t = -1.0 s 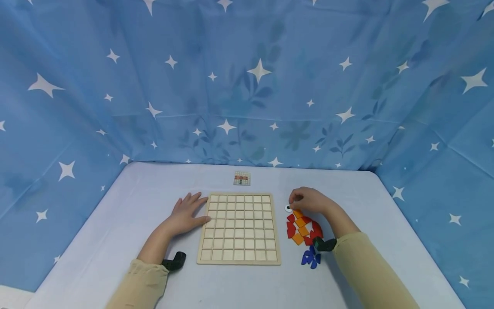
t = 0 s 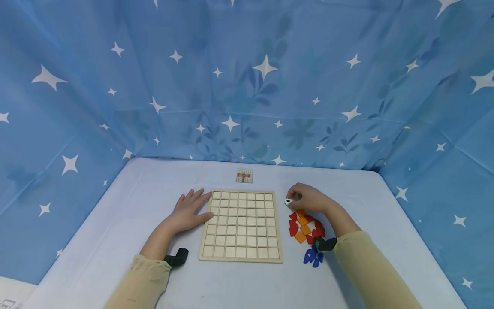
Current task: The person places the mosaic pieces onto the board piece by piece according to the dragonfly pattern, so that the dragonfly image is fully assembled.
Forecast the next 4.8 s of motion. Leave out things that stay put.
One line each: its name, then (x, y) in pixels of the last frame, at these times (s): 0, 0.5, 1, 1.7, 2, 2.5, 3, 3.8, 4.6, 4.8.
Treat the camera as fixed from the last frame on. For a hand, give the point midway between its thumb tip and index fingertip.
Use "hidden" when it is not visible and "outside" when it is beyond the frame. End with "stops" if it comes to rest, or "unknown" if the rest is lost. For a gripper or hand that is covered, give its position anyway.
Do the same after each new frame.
white eye tile: (288, 202) (260, 198) (237, 200) (233, 203) stops
right hand: (292, 203) (263, 200) (241, 201) (236, 204) (236, 203) (235, 203) (235, 203) (285, 193) (307, 205) (307, 205)

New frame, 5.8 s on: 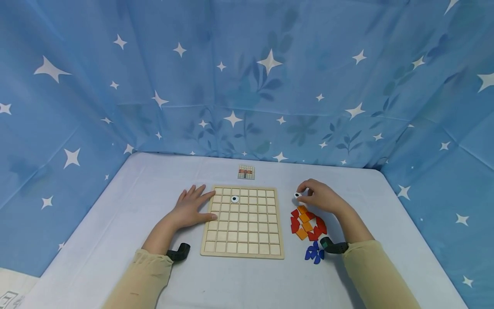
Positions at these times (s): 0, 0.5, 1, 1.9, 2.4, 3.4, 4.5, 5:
white eye tile: (297, 195) (273, 193) (252, 194) (244, 199) stops
right hand: (301, 197) (277, 194) (255, 196) (247, 200) (247, 200) (255, 198) (317, 212) (314, 216)

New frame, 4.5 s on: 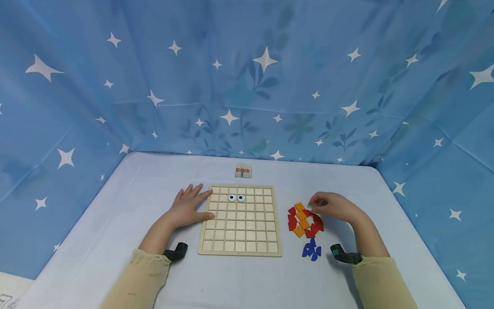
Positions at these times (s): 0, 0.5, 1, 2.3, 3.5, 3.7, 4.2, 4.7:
red quarter-circle tile: (307, 213) (308, 212) (307, 211) (264, 199) (240, 205) stops
right hand: (314, 210) (311, 213) (310, 214) (267, 201) (244, 207) (244, 208) (245, 207) (281, 203)

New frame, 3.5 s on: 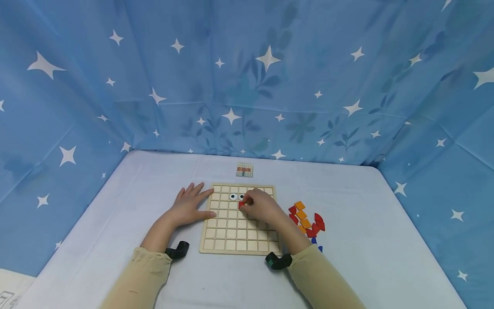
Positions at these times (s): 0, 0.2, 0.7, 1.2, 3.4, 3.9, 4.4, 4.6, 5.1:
red quarter-circle tile: (293, 209) (293, 209) (293, 209) (293, 209) (286, 208) (282, 205) (256, 200) (246, 203) (233, 204)
right hand: (245, 207) (245, 207) (247, 206) (282, 202) (292, 210) (289, 208) (262, 203) (252, 205) (238, 207)

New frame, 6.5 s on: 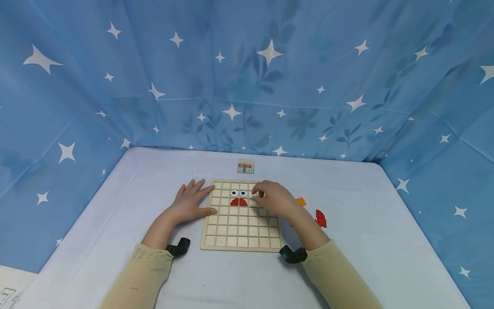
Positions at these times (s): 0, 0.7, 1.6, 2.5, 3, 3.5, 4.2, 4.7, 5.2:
red quarter-circle tile: (320, 215) (320, 215) (320, 212) (318, 210) (305, 207) (273, 203) (245, 207) stops
right hand: (256, 198) (316, 204) (324, 213) (322, 212) (309, 209) (276, 205) (248, 209) stops

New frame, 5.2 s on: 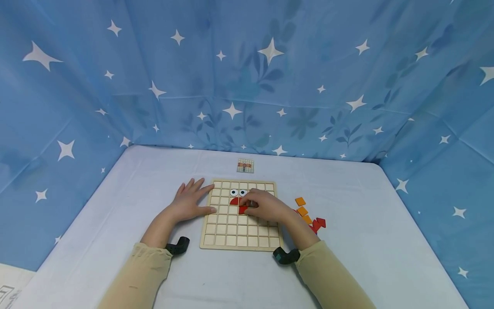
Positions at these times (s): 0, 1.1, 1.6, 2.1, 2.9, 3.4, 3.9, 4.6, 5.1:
red quarter-circle tile: (323, 222) (323, 222) (323, 222) (323, 222) (322, 221) (319, 218) (314, 210) (258, 202) (240, 206)
right hand: (245, 210) (247, 207) (266, 204) (306, 204) (327, 224) (325, 220) (320, 213) (263, 205) (245, 207)

